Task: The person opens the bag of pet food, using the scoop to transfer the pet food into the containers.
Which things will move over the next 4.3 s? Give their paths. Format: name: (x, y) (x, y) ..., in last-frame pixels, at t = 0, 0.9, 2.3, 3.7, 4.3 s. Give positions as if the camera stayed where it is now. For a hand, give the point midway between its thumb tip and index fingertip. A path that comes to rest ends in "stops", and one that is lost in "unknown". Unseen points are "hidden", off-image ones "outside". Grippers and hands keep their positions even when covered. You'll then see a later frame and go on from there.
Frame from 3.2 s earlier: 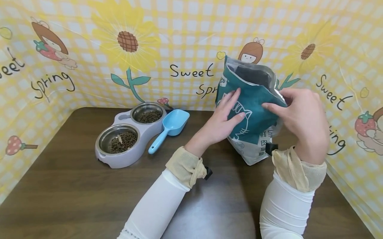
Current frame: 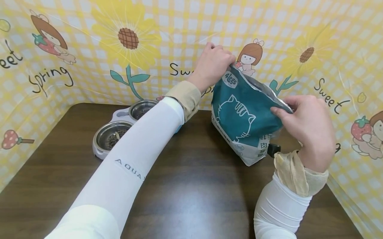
left hand: (224, 67) (225, 64) (231, 73) (241, 86) (249, 90)
right hand: (266, 107) (268, 96) (266, 98) (262, 97) (262, 96)

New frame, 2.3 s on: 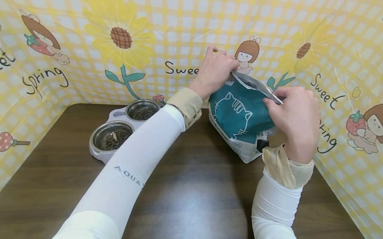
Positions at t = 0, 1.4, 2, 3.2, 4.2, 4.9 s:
teal pet food bag: (242, 113) (241, 113) (241, 113) (241, 113) (242, 109) (234, 101)
left hand: (226, 72) (236, 86) (244, 89) (250, 90) (240, 85) (227, 77)
right hand: (261, 98) (257, 96) (257, 96) (254, 91) (266, 80) (255, 73)

